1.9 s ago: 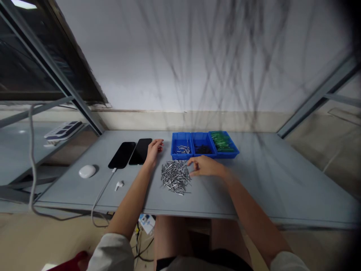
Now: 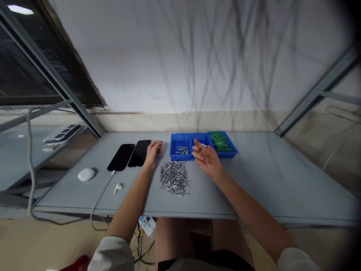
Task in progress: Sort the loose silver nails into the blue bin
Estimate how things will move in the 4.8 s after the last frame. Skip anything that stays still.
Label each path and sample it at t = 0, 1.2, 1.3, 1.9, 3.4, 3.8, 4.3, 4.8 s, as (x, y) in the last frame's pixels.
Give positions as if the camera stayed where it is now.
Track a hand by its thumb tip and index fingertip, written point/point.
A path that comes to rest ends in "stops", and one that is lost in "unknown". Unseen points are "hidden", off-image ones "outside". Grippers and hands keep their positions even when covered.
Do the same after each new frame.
silver nail: (202, 145) (185, 150) hidden hidden hidden hidden hidden hidden
right hand: (202, 141)/(191, 142) (188, 157)/(186, 151) (187, 160)/(184, 155) (185, 183)/(184, 176) (192, 147)/(190, 146) (192, 148)/(189, 147) (188, 153)/(186, 147) (188, 173)/(186, 170)

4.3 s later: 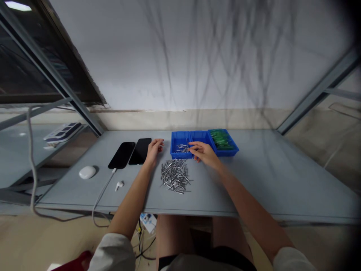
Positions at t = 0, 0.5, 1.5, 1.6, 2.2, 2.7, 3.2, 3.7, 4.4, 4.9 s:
silver nail: hidden hidden (185, 165) (185, 161) (192, 147) (191, 148) (187, 148) hidden hidden hidden
right hand: (189, 151)/(187, 145) (189, 171)/(187, 168) (186, 168)/(184, 164) (185, 165)/(185, 161) (192, 147)/(194, 143) (192, 146)/(193, 144) (190, 150)/(188, 145) (187, 160)/(183, 158) (185, 169)/(184, 170) (185, 168)/(185, 167)

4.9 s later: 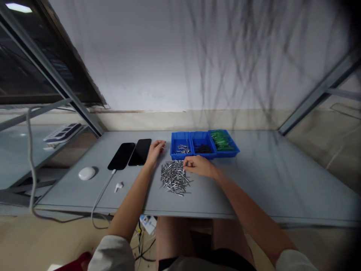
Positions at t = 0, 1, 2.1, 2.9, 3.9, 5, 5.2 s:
pile of silver nails: (175, 177) (175, 177) (175, 177) (175, 177) (175, 173) (176, 168) (179, 171)
silver nail: (183, 167) (190, 147) hidden hidden hidden hidden hidden
silver nail: hidden hidden hidden (186, 173) (188, 152) (187, 152) hidden
left hand: (166, 141)/(166, 143) (167, 143)/(167, 144) (168, 144)/(168, 146) (169, 145)/(168, 146) (186, 201)/(187, 196) (192, 188)/(192, 178) (172, 161)/(171, 154)
right hand: (185, 169)/(185, 169) (193, 146)/(193, 146) (187, 178)/(187, 175) (188, 177)/(188, 177) (192, 148)/(191, 148) (189, 155)/(186, 153) (190, 168)/(189, 167)

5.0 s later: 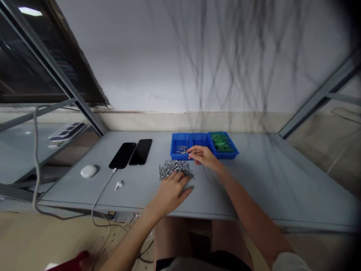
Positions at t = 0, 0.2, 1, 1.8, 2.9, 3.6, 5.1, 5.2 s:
silver nail: hidden hidden (187, 168) (187, 148) hidden hidden hidden hidden
silver nail: hidden hidden hidden hidden hidden (189, 169) (187, 147) (185, 147)
left hand: (191, 188)/(191, 178) (171, 161)/(171, 155) (163, 140)/(164, 142) stops
right hand: (188, 156)/(186, 153) (189, 169)/(189, 168) (188, 170)/(189, 171) (194, 146)/(192, 145) (190, 168)/(188, 169) (191, 170)/(190, 172) (194, 144)/(192, 145) (193, 145)/(189, 143)

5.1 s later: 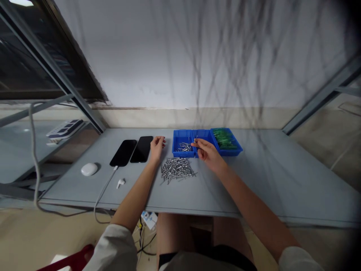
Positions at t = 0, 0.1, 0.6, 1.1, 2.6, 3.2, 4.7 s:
silver nail: hidden hidden hidden hidden (186, 152) (193, 147) hidden
right hand: (196, 141)/(194, 142) (195, 142)/(191, 140) (189, 149)/(186, 140) (188, 166)/(186, 164) (188, 152)/(189, 152) (196, 143)/(196, 143) (187, 169)/(186, 167)

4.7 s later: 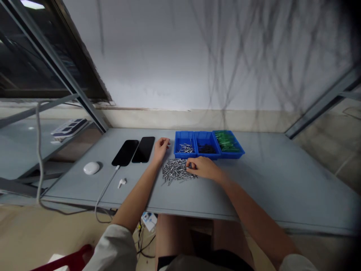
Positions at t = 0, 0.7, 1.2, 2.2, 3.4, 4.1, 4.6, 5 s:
silver nail: hidden hidden (188, 165) (191, 143) (189, 151) hidden hidden hidden
right hand: (188, 170)/(187, 169) (189, 168)/(189, 169) (189, 166)/(188, 168) (199, 146)/(197, 144) (192, 153)/(189, 147) (182, 201)/(179, 185) (179, 202)/(176, 189) (180, 189)/(177, 187)

